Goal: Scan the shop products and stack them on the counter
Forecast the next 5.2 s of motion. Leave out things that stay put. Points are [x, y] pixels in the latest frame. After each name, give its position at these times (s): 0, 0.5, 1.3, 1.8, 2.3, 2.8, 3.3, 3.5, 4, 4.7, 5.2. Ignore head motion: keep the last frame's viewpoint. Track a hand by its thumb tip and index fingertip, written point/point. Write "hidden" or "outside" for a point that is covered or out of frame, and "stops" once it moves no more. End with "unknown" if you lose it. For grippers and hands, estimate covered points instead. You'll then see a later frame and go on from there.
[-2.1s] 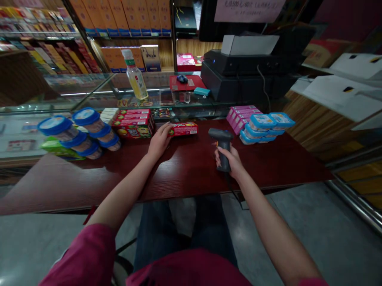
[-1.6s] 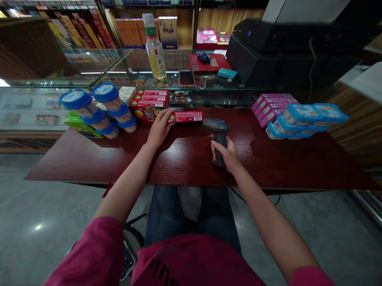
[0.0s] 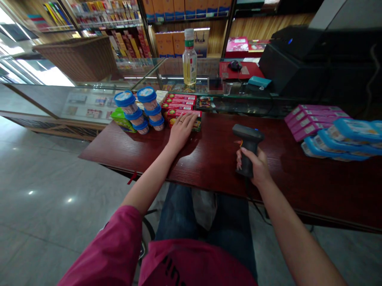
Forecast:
black handheld barcode scanner: [248, 145] [250, 146] [266, 145] [370, 187] outside [250, 146] [247, 146] [248, 147] [246, 148] [254, 149] [249, 151]
red snack box: [186, 121] [179, 120] [180, 115] [176, 118] stops
blue-lidded rectangular snack tub: [353, 132] [353, 132] [353, 132] [353, 132] [333, 123] [208, 125] [210, 121] [210, 123] [210, 125] [215, 127] [170, 139]
left hand: [191, 126]/[199, 115] [185, 124]/[190, 115] [185, 128]/[188, 112] [303, 149]/[319, 125] [323, 130]/[323, 117] [203, 117]/[211, 119] [199, 111]/[214, 116] [203, 113]/[216, 119] [201, 116]/[216, 123] [208, 120]/[212, 120] [172, 146]/[167, 137]
right hand: [239, 148]/[238, 143] [241, 148]/[240, 144] [257, 149]/[257, 145] [351, 183]/[350, 176] [366, 195]/[357, 183] [248, 147]/[239, 143] [243, 150]/[235, 146] [243, 150]/[238, 147] [238, 153]/[236, 148] [244, 152]/[242, 147] [240, 154]/[238, 150]

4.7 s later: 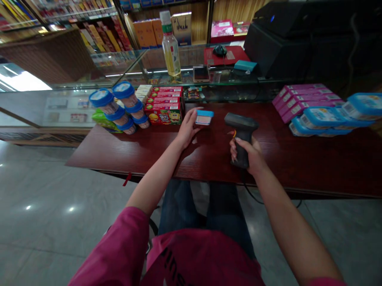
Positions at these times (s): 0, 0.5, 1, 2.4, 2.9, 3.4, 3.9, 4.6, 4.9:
black handheld barcode scanner: [242, 135] [238, 137] [237, 139] [367, 160] [344, 148] [231, 123] [239, 123] [235, 125] [235, 126]
blue-lidded rectangular snack tub: [204, 118] [159, 135] [149, 135] [156, 125] stops
blue-lidded rectangular snack tub: [320, 118] [320, 118] [320, 118] [320, 116] [260, 115] [196, 111] [201, 113] [196, 114] [197, 113]
left hand: [196, 111]/[201, 110] [163, 142]/[156, 134] [148, 143]/[155, 135] [306, 127]/[324, 110] [252, 113]/[256, 112] [190, 100]/[202, 106] [194, 104]/[202, 108] [187, 105]/[199, 106] [186, 104]/[199, 106]
right hand: [233, 139]/[231, 135] [230, 142]/[228, 138] [229, 143]/[228, 139] [359, 152]/[350, 153] [328, 146]/[325, 144] [229, 126]/[224, 126] [234, 127]/[228, 125] [230, 130]/[225, 127] [227, 132]/[225, 129]

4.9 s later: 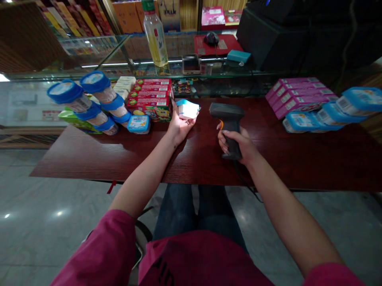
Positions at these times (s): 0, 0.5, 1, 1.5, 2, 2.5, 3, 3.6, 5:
black handheld barcode scanner: [230, 125] [233, 123] [233, 122] [235, 122] [345, 144] [380, 158] outside [232, 110] [219, 118]
blue-lidded rectangular snack tub: [188, 110] [190, 107] [129, 117] [133, 117] stops
blue-lidded rectangular snack tub: [362, 101] [362, 101] [362, 101] [362, 101] [362, 101] [365, 98] [288, 91] [191, 105] [190, 109]
left hand: [175, 100]/[189, 102] [185, 98]/[186, 101] [143, 122]/[122, 122] [148, 124]/[125, 117] [251, 131]/[258, 114] [367, 110]/[366, 83] [293, 87]/[282, 83] [187, 101]/[192, 100] [189, 99]/[192, 102]
right hand: [222, 131]/[219, 128] [224, 128]/[220, 124] [225, 127]/[221, 124] [228, 126]/[225, 124] [328, 144]/[323, 141] [378, 150]/[364, 151] [377, 149]/[365, 146] [228, 113]/[221, 111] [217, 121]/[209, 121]

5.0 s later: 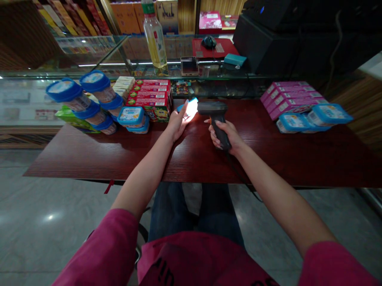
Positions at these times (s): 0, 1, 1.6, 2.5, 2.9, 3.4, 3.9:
black handheld barcode scanner: [216, 118] [225, 117] [224, 117] [298, 132] [351, 151] [326, 142] [225, 114]
blue-lidded rectangular snack tub: [189, 110] [110, 111] [123, 108] stops
blue-lidded rectangular snack tub: [293, 122] [293, 122] [293, 122] [295, 122] [295, 123] [264, 114] [189, 107]
left hand: [187, 100]/[190, 103] [123, 111]/[92, 98] [139, 106]/[104, 105] [243, 140]/[240, 115] [283, 136]/[291, 114] [258, 114]/[256, 110] [183, 106]/[187, 102]
right hand: [215, 122]/[207, 122] [223, 117]/[216, 118] [223, 117]/[216, 118] [292, 144]/[290, 133] [341, 155]/[336, 149] [319, 153]/[310, 141] [230, 117]/[219, 114]

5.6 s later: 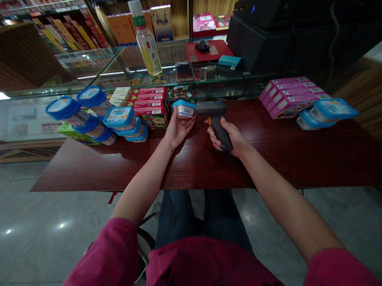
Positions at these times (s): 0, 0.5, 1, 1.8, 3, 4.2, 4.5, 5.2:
black handheld barcode scanner: [216, 119] [218, 117] [222, 117] [220, 120] outside [226, 116] [232, 116] [221, 123]
blue-lidded rectangular snack tub: [184, 109] [182, 110] [185, 129] [158, 132] stops
blue-lidded rectangular snack tub: [334, 110] [334, 110] [334, 110] [334, 110] [337, 110] [190, 112] [189, 112] [185, 113]
left hand: [177, 106]/[188, 111] [186, 110]/[183, 106] [190, 139]/[186, 123] [153, 141]/[163, 132] [326, 121]/[340, 108] [183, 103]/[190, 105] [178, 102]/[189, 101] [172, 109]/[182, 103]
right hand: [218, 115]/[209, 125] [221, 112]/[211, 121] [222, 113]/[215, 118] [219, 120]/[212, 122] [373, 139]/[367, 137] [223, 122]/[221, 122] [227, 120]/[223, 117] [217, 131]/[213, 127]

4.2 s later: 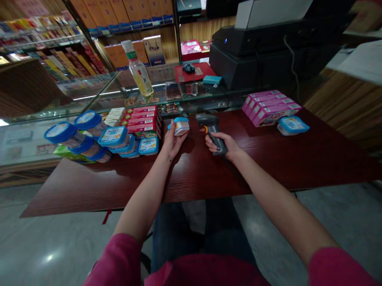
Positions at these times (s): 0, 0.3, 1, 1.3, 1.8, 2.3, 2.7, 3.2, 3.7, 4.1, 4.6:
black handheld barcode scanner: [211, 129] [217, 128] [207, 135] [206, 136] [207, 135] [213, 131] [213, 133] [212, 134] [242, 128] [338, 136] [344, 142]
blue-lidded rectangular snack tub: [180, 126] [179, 126] [176, 127] [179, 127] [178, 127] [157, 135] [144, 141] stops
left hand: [173, 119]/[180, 120] [168, 118]/[179, 116] [163, 124]/[172, 118] [166, 125]/[177, 120] [168, 123]/[178, 121] [170, 138]/[151, 136] [156, 141]/[144, 142] [146, 150]/[150, 138] [149, 150]/[153, 135] [255, 143]/[266, 131] [289, 134]/[300, 126]
right hand: [210, 134]/[208, 134] [213, 132]/[209, 130] [203, 144]/[201, 140] [201, 145]/[201, 140] [201, 144]/[203, 139] [207, 138]/[206, 134] [207, 138]/[206, 135] [207, 138]/[206, 136] [234, 134]/[233, 131] [325, 133]/[320, 135] [336, 138]/[328, 137]

